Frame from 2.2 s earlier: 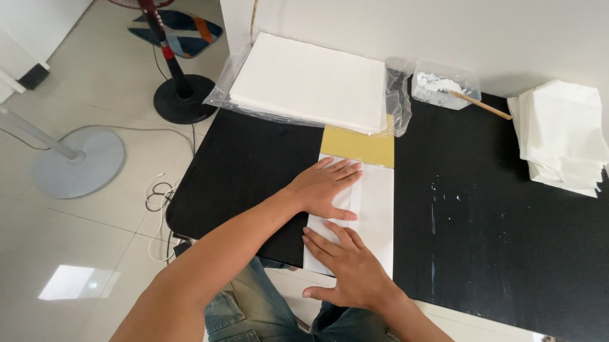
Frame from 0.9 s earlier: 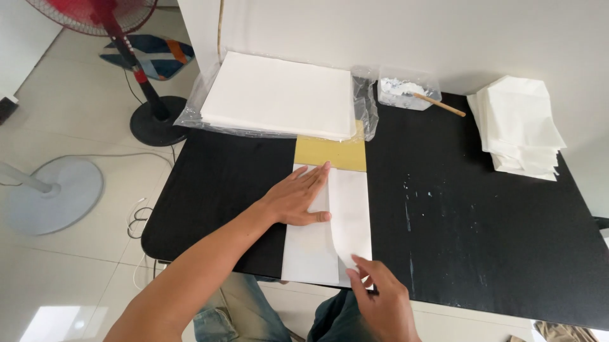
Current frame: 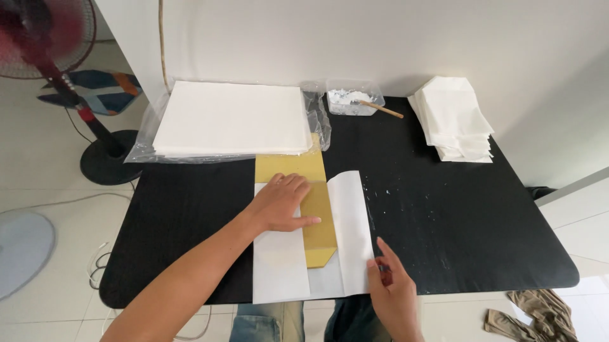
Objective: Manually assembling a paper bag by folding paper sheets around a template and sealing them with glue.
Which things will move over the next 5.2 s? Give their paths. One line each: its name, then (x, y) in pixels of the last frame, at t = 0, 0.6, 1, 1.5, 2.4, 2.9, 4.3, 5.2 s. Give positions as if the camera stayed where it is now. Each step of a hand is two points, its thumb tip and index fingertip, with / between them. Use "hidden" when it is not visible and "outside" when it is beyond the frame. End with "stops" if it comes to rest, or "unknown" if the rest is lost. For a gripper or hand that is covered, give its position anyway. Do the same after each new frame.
wooden glue brush: (380, 108) (380, 108) (381, 108) (382, 76) (368, 85) (369, 86) (412, 208) (418, 209)
folded white paper sheet: (312, 242) (315, 238) (314, 220) (310, 219) (308, 211) (307, 210) (313, 238) (314, 235)
left hand: (320, 222)/(311, 190) (352, 240)/(357, 219) (351, 233)/(362, 216) (343, 230)/(360, 219) (343, 225)/(358, 218) (344, 222)/(356, 218) (352, 225)/(355, 202) (353, 225)/(357, 200)
right hand: (372, 261)/(381, 243) (381, 232)/(387, 215) (374, 103)/(382, 100) (374, 70)/(370, 78) (362, 80)/(359, 87) (359, 80)/(357, 86) (390, 197)/(388, 197) (395, 192)/(391, 194)

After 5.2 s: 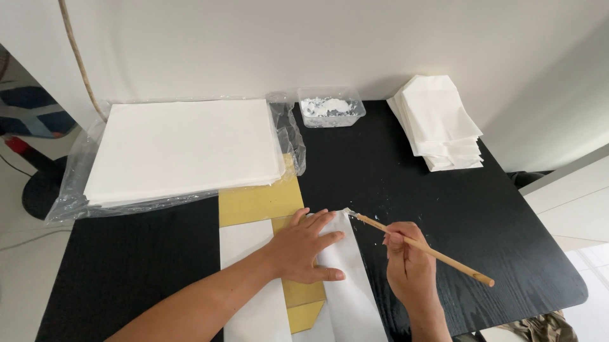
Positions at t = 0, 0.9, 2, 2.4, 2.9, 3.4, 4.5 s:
wooden glue brush: (419, 246) (421, 241) (434, 241) (409, 237) (404, 235) (409, 236) (420, 246)
right hand: (391, 232)/(386, 232) (394, 230)/(386, 230) (388, 222)/(381, 219) (370, 228)/(363, 225) (368, 231)/(360, 229) (375, 233)/(368, 238) (380, 240)/(373, 239)

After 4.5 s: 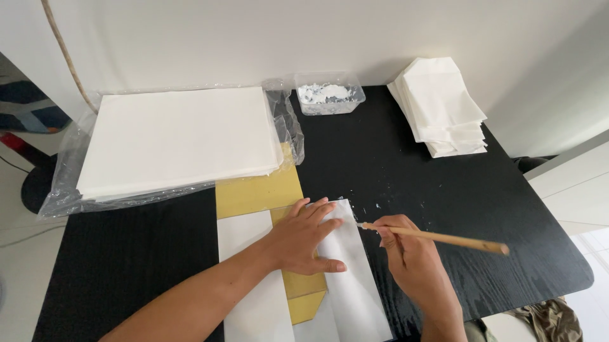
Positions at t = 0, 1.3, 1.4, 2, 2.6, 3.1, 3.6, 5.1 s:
wooden glue brush: (423, 235) (440, 263) (452, 261) (439, 261) (442, 265) (450, 259) (434, 254) (470, 306)
right hand: (382, 229)/(375, 229) (391, 254)/(388, 260) (399, 253)/(393, 260) (389, 253)/(385, 258) (393, 258)/(390, 264) (396, 240)/(387, 248) (386, 257)/(387, 266) (411, 299)/(405, 306)

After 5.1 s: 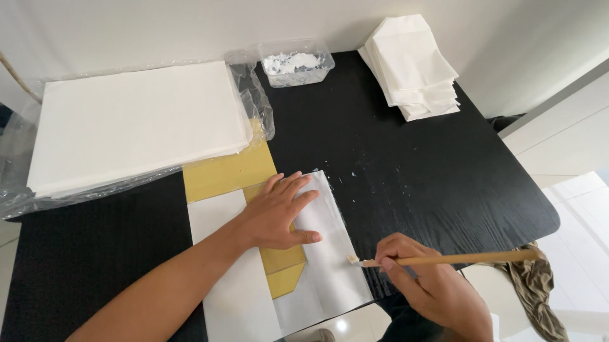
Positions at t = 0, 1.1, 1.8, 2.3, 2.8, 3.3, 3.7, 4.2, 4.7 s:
wooden glue brush: (440, 259) (485, 309) (497, 308) (440, 80) (312, 20) (304, 19) (314, 26) (405, 58) (476, 239)
folded white paper sheet: (275, 255) (273, 257) (274, 257) (279, 254) (268, 224) (271, 219) (270, 223) (273, 240) (277, 258)
right hand: (383, 260)/(379, 268) (425, 284)/(408, 281) (432, 305)/(416, 312) (373, 86)/(377, 79) (289, 42)/(291, 40) (281, 43)/(283, 40) (286, 41)/(288, 40) (357, 64)/(363, 62) (417, 239)/(413, 240)

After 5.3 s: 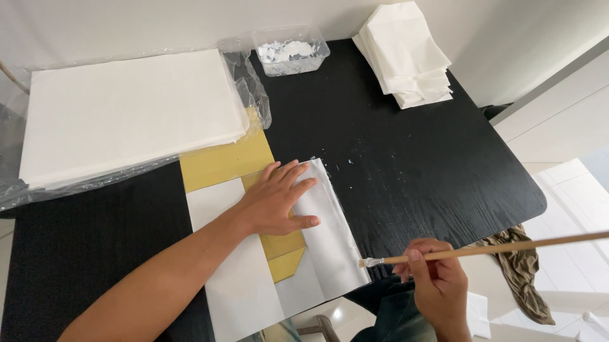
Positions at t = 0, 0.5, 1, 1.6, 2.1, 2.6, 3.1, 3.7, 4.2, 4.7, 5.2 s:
wooden glue brush: (481, 250) (462, 279) (459, 274) (437, 251) (490, 267) (450, 261) (482, 261) (443, 249) (491, 258) (418, 226) (439, 254)
right hand: (412, 251)/(411, 254) (384, 251)/(384, 251) (385, 265)/(384, 269) (373, 248)/(378, 253) (403, 261)/(401, 268) (384, 269)/(388, 277) (393, 254)/(390, 255) (375, 254)/(377, 258) (402, 257)/(403, 260) (359, 225)/(362, 226) (380, 268)/(381, 272)

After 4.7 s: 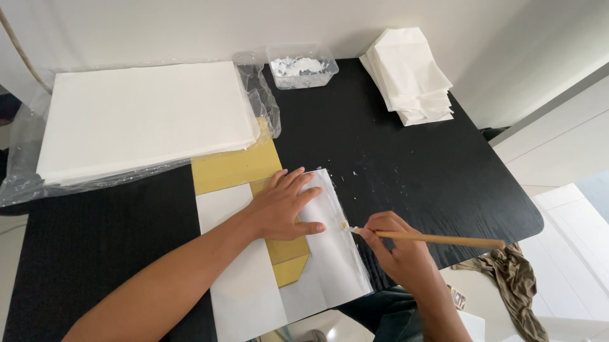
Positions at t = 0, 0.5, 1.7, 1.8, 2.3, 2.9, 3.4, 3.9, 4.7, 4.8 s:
wooden glue brush: (421, 237) (440, 266) (390, 208) (387, 205) (396, 227) (436, 277) (463, 289) (436, 249) (438, 277) (449, 284)
right hand: (363, 234)/(365, 235) (382, 277)/(383, 282) (345, 188)/(346, 186) (343, 187)/(344, 186) (349, 211)/(348, 209) (373, 272)/(368, 267) (394, 305)/(389, 305) (376, 233)/(376, 217) (379, 258)/(377, 263) (383, 270)/(383, 274)

